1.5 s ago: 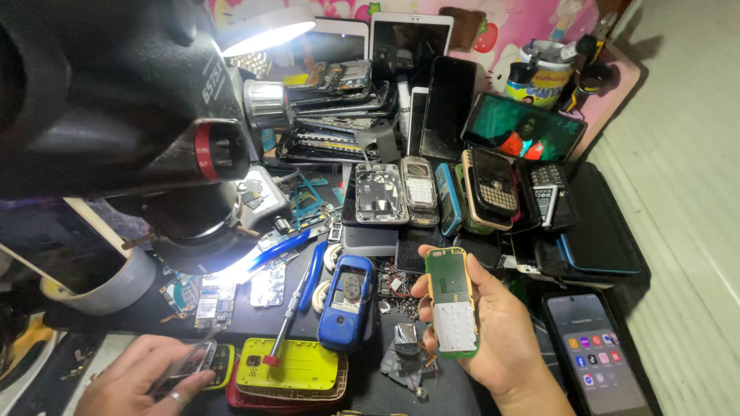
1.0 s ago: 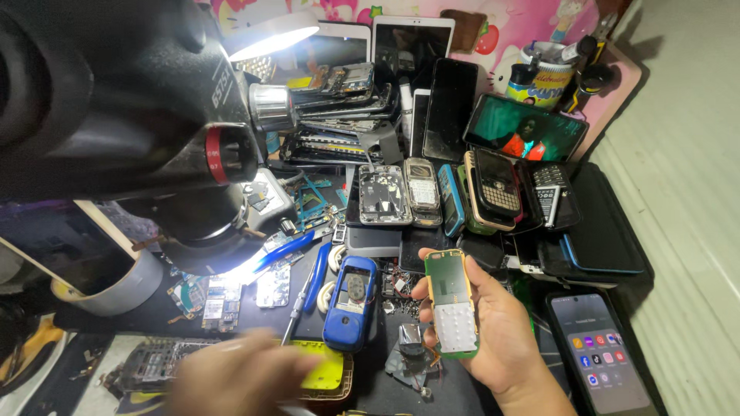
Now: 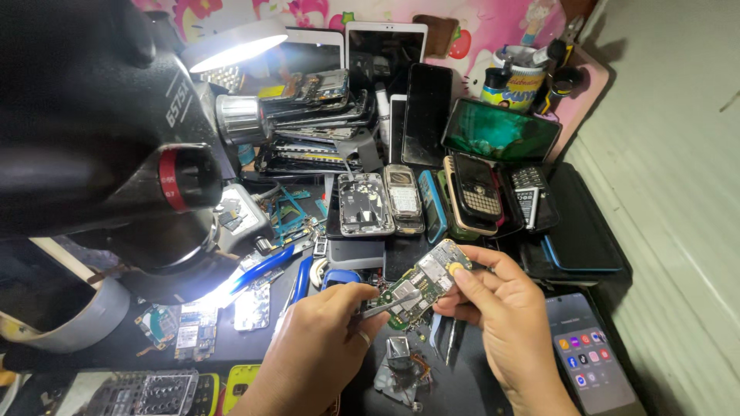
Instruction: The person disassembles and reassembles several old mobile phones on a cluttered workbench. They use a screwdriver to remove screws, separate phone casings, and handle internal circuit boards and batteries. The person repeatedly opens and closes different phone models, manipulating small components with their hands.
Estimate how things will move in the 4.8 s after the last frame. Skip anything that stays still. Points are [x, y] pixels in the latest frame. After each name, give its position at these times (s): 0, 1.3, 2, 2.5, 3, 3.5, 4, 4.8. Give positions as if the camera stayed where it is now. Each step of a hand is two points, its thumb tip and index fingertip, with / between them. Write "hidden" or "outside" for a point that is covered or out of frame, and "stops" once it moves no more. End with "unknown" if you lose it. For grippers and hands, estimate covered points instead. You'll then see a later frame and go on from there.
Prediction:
green phone circuit board: [425, 284] [444, 300] [459, 296] [458, 304] [458, 313] [462, 315] [465, 317] [492, 298]
metal pry tool: [384, 306] [390, 303] [348, 314] [439, 302] [454, 319] [458, 323] [464, 322] [460, 336]
left hand: [382, 320]/[371, 298] [401, 328]/[402, 333] [369, 307]/[401, 323] [424, 345]/[426, 323] [430, 359]/[442, 342] [449, 358]/[449, 354] [463, 364]/[449, 367] [435, 383]/[440, 361]
right hand: [464, 272]/[457, 253] [501, 264]/[455, 227] [505, 259]/[470, 228] [496, 260]/[457, 233] [491, 264]/[450, 243] [495, 273]/[457, 252] [496, 274]/[458, 256] [531, 251]/[491, 221]

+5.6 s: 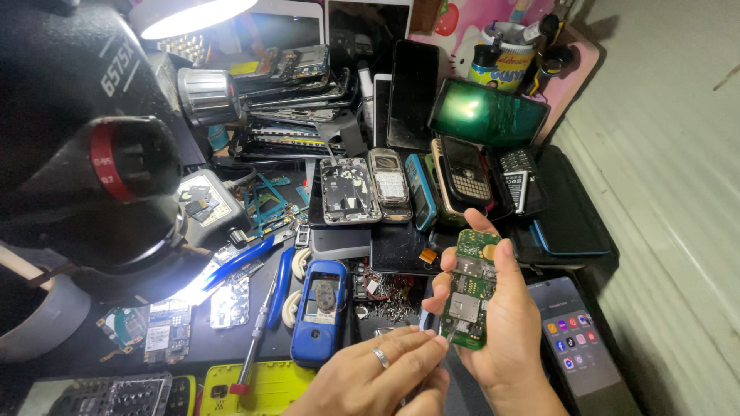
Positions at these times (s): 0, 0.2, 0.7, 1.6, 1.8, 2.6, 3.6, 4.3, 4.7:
green phone circuit board: [471, 289] [475, 295] [454, 304] hidden hidden hidden hidden hidden hidden
metal pry tool: [441, 333] [441, 333] [428, 325] [81, 321] [84, 300] [322, 263] [312, 278] hidden hidden
teal phone front cover: [421, 191] [421, 191] [421, 191] [421, 191] [421, 191] [421, 191] [411, 170] [399, 282] [377, 310]
keypad phone body: [424, 191] [424, 191] [424, 191] [424, 191] [424, 191] [424, 191] [415, 171] [397, 277] [383, 306]
left hand: [442, 368]/[423, 381] [433, 371]/[440, 346] [420, 390]/[425, 374] [123, 368]/[132, 330] [127, 355]/[130, 337] [366, 298]/[351, 293] [359, 303]/[346, 297] [351, 302]/[353, 269] [346, 303]/[356, 258]
right hand: [509, 243]/[470, 215] [505, 249]/[469, 225] [498, 260]/[461, 247] [482, 250]/[460, 269] [477, 251]/[465, 237] [405, 267]/[415, 266] [411, 187]/[430, 198] [439, 278]/[445, 248] [412, 332]/[403, 297]

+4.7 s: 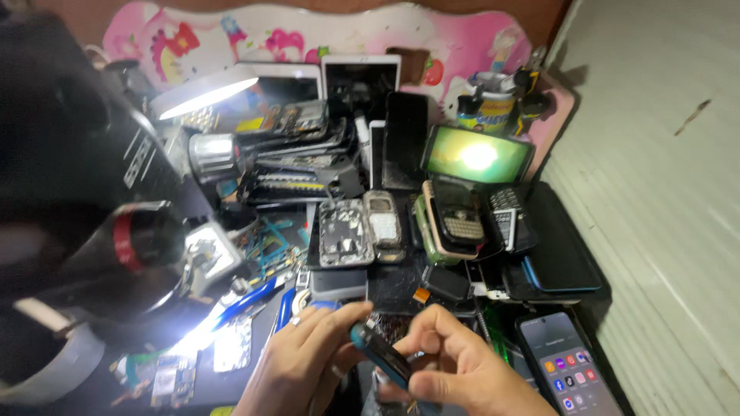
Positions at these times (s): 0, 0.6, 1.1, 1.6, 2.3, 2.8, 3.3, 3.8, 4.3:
metal pry tool: hidden [298, 405] outside outside outside outside outside outside hidden
teal phone front cover: [382, 356] [432, 301] [428, 304] [424, 313] [413, 314] [416, 313] [408, 314] [367, 303] [343, 317]
keypad phone body: [387, 352] [438, 304] [435, 307] [430, 314] [424, 318] [429, 320] [423, 320] [414, 323] [420, 322]
left hand: [350, 352]/[357, 309] [365, 360]/[366, 347] [376, 379]/[375, 373] [387, 390]/[377, 390] [396, 404]/[389, 394] [375, 393]/[379, 377] [388, 381]/[377, 343] [340, 373]/[356, 325] [350, 401]/[352, 359]
right hand: [413, 379]/[405, 343] [446, 297]/[455, 256] [447, 296]/[453, 261] [447, 303]/[441, 260] [423, 339]/[433, 274] [421, 340]/[450, 270] [404, 350]/[440, 268] [418, 351]/[419, 266] [425, 349]/[424, 269]

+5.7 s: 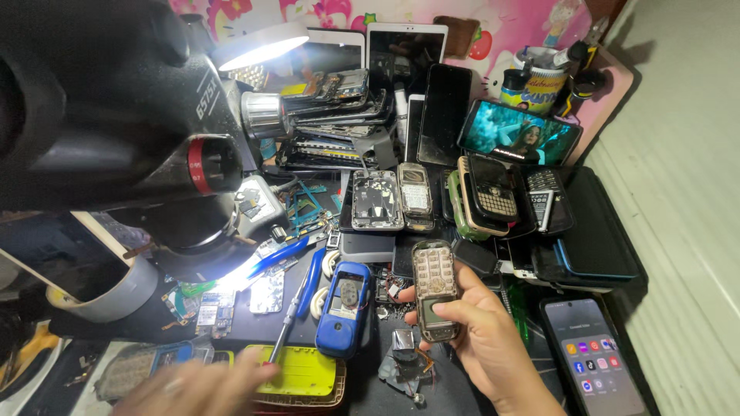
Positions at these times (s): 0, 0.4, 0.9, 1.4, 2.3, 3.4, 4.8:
metal pry tool: hidden [351, 350] [337, 343] [337, 344] [351, 335] [362, 346] [374, 305]
keypad phone body: [436, 290] [418, 303] [426, 299] [424, 301] [433, 277] [431, 281] [518, 270]
left hand: [255, 387]/[251, 353] [380, 297]/[404, 240] [379, 312]/[386, 261] [376, 313]/[383, 262] [399, 320]/[383, 271] [399, 327]/[377, 290] [358, 273]/[376, 251]
right hand: [441, 306]/[425, 262] [418, 326]/[407, 284] [428, 321]/[421, 278] [425, 320]/[421, 280] [478, 267]/[453, 310] [460, 277]/[442, 293] [548, 265]/[493, 229]

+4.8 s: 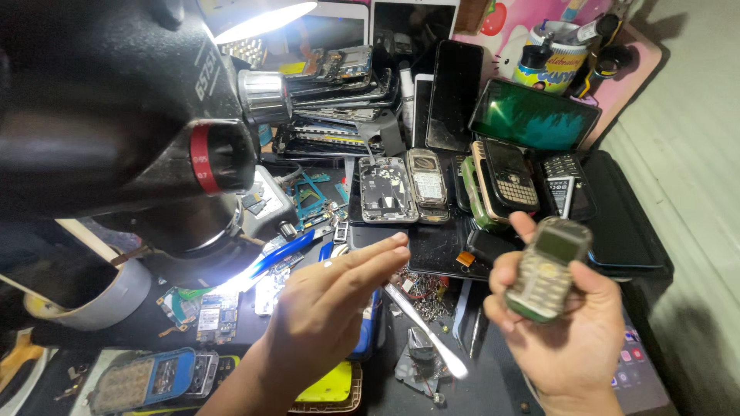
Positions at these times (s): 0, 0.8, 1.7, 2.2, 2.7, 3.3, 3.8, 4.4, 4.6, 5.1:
metal pry tool: [423, 327] [362, 254] [342, 231] [365, 244] stops
keypad phone body: [547, 268] [549, 267] [546, 268] [537, 266] [524, 268] [503, 287] [514, 281] [469, 311] stops
small yellow-handled screwdriver: hidden hidden hidden hidden [413, 340] [426, 299] [423, 282] [408, 280] stops
left hand: [382, 277]/[404, 254] [354, 290]/[346, 300] [393, 309]/[367, 284] [436, 414]/outside [443, 411]/[447, 400] [422, 320]/[421, 297] [400, 292]/[398, 281] [390, 311]/[398, 295] stops
right hand: [582, 264]/[518, 224] [581, 257]/[522, 225] [572, 259]/[515, 227] [565, 257]/[506, 225] [548, 257]/[493, 228] [488, 283]/[471, 252] [488, 276]/[483, 246] [493, 268]/[444, 260] stops

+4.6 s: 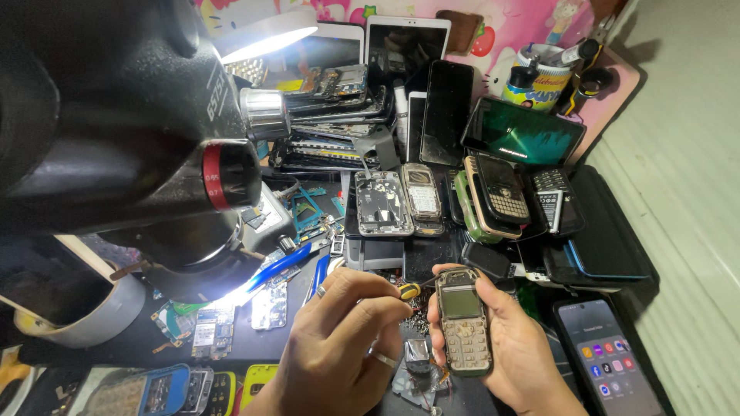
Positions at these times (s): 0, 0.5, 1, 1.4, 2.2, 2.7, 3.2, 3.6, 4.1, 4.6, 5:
left hand: [393, 323]/[400, 309] [394, 322]/[399, 307] [403, 338]/[412, 311] [401, 338]/[412, 307] [407, 312]/[404, 296] [400, 313]/[401, 299] [410, 308]/[404, 292] [405, 306]/[409, 286] [400, 313]/[414, 290] [404, 314]/[410, 295] [407, 309]/[403, 292]
right hand: [485, 279]/[438, 271] [483, 280]/[438, 271] [487, 284]/[454, 271] [486, 286]/[456, 272] stops

